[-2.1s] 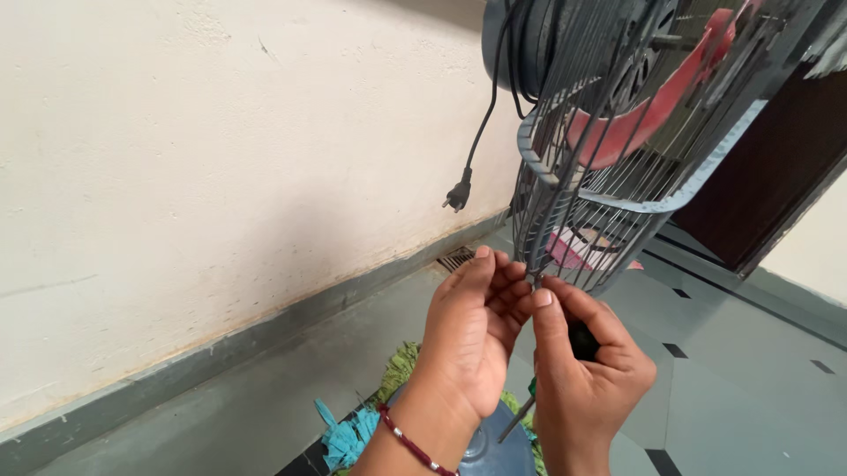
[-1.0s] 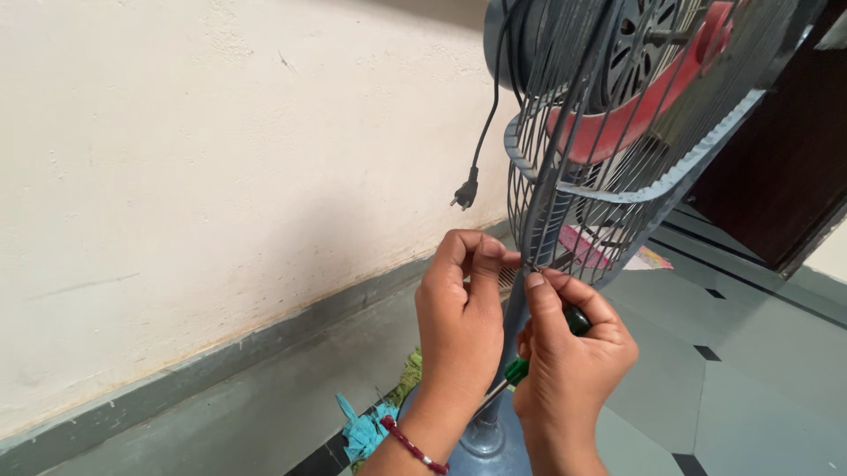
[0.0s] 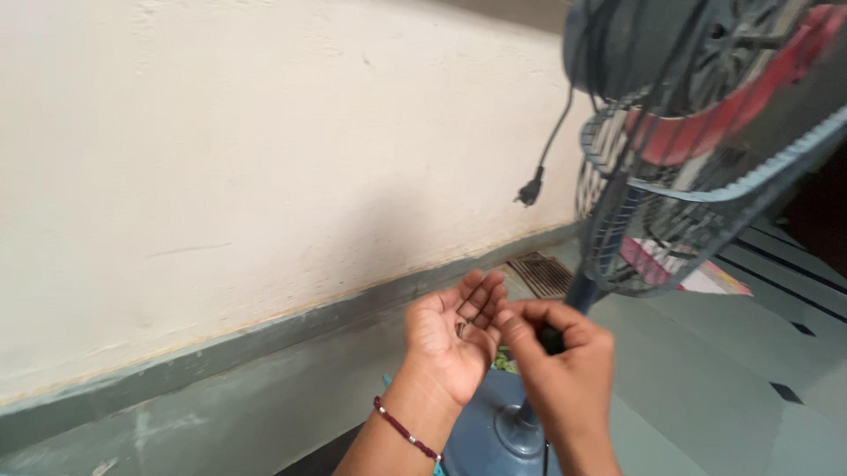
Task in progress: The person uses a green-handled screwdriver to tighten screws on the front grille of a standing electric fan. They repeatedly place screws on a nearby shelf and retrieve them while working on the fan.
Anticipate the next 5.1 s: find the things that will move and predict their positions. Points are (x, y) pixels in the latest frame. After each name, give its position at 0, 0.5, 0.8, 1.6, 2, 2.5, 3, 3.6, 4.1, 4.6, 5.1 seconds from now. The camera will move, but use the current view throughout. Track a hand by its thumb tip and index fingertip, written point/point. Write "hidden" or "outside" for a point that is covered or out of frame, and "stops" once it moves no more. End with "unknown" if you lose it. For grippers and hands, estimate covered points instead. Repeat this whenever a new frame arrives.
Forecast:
green-handled screwdriver: (549, 342) (435, 315) (346, 76) hidden hidden outside outside outside outside outside hidden
small metal screw and nut: (461, 328) (347, 271) outside hidden outside hidden hidden hidden hidden hidden hidden
left hand: (455, 290)/(478, 276) (266, 206)/(380, 200) outside unknown
right hand: (507, 315)/(508, 311) (403, 251)/(401, 225) outside unknown

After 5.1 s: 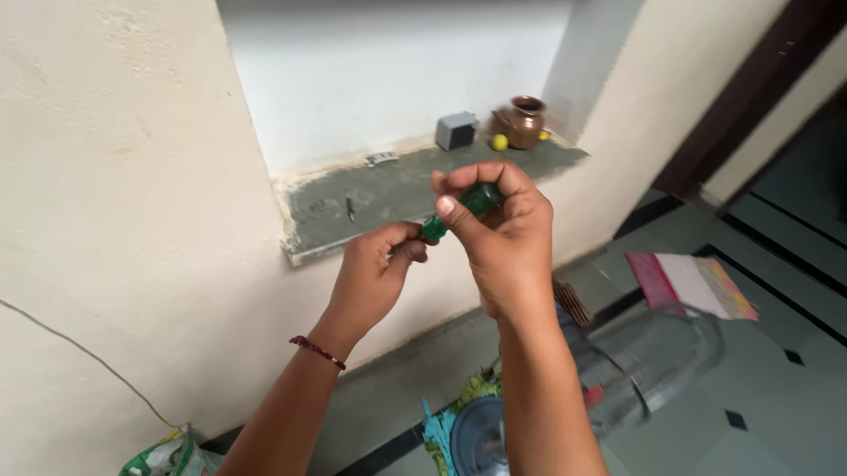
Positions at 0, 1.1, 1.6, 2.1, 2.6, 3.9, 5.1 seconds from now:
green-handled screwdriver: (437, 227) outside outside (743, 456) (817, 392) (777, 387) (746, 372)
left hand: (421, 244)/(428, 238) (483, 437)/(471, 415) (480, 417)/(457, 397) (470, 420)/(466, 411) (470, 450)/(460, 434) (685, 304)/(687, 307) (678, 304)/(681, 306)
right hand: (440, 202)/(456, 183) outside outside (773, 475)/(743, 449) (846, 398)/(811, 387) (793, 388)/(768, 389) (761, 372)/(739, 374)

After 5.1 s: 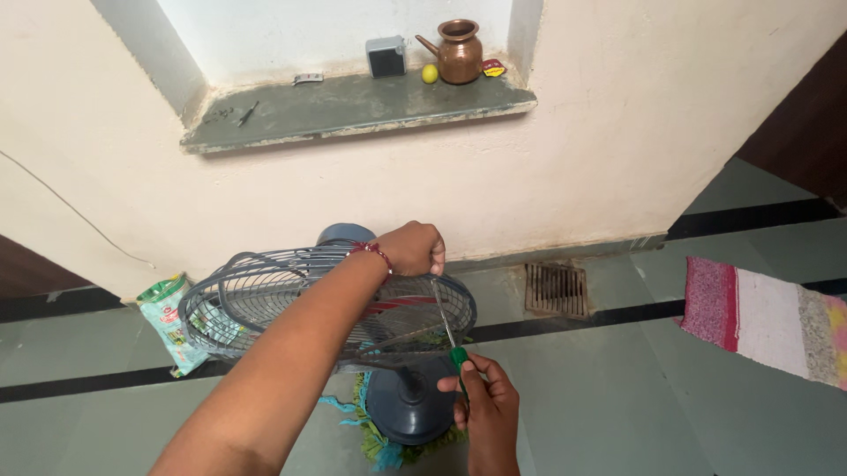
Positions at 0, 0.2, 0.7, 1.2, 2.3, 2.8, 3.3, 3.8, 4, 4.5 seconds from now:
green-handled screwdriver: (458, 356) (460, 357) (453, 358) (442, 361) stops
right hand: (469, 360)/(457, 358) (469, 363)/(457, 359) (449, 372)/(464, 357) (438, 369)/(451, 357) (448, 358)/(428, 357) (437, 360)/(451, 340) (432, 362)/(451, 343) (445, 365)/(426, 362) (429, 366)/(439, 361) (448, 387)/(452, 359)

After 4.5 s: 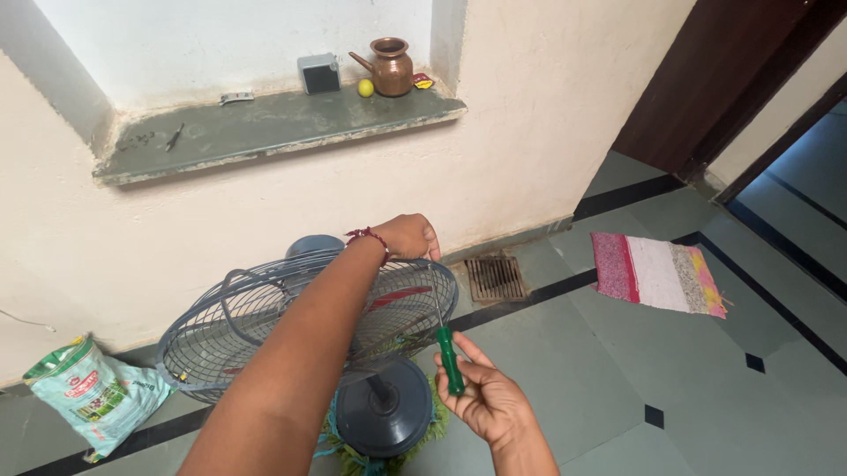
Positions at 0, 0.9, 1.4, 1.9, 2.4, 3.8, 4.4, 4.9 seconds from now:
right hand: (459, 360)/(453, 337) (464, 354)/(465, 341) (467, 337)/(448, 343) (469, 352)/(454, 338) (465, 347)/(462, 351) (474, 347)/(452, 348) (468, 345)/(453, 347) (460, 352)/(458, 345)

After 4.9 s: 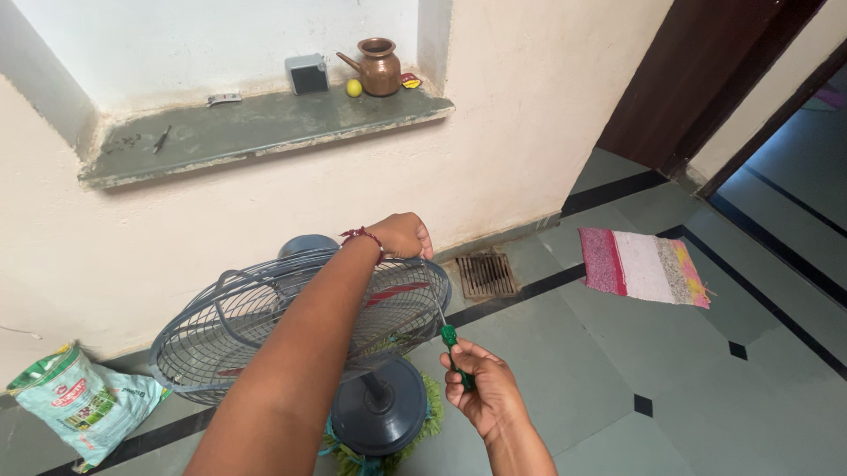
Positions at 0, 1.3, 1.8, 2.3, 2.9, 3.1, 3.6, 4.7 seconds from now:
right hand: (455, 349)/(452, 342) (445, 360)/(450, 347) (449, 337)/(430, 346) (464, 338)/(444, 346) (459, 337)/(456, 335) (453, 347)/(431, 343) (457, 341)/(463, 336) (443, 355)/(442, 348)

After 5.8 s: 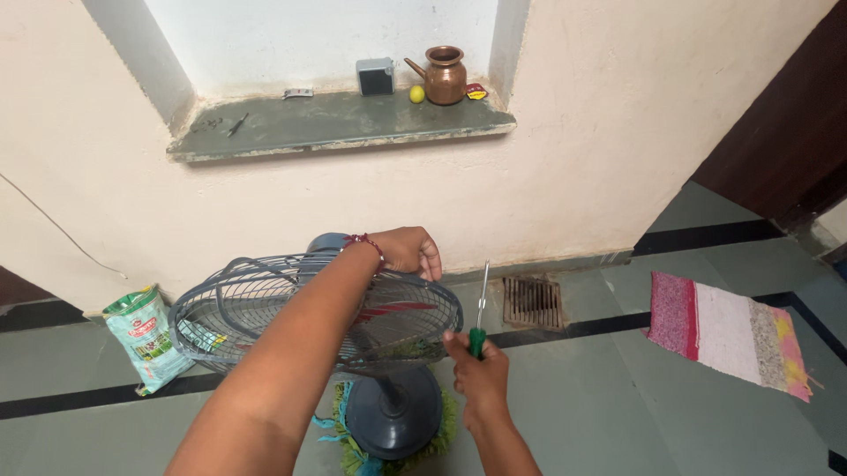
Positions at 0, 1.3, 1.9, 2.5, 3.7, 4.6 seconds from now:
green-handled screwdriver: (476, 336) (455, 292) stops
left hand: (416, 272)/(436, 276) (420, 274)/(433, 276) (420, 266)/(430, 271) (422, 267)/(427, 273) (424, 266)/(431, 268) (436, 278)/(438, 286)
right hand: (446, 335)/(452, 347) (431, 290)/(432, 293) stops

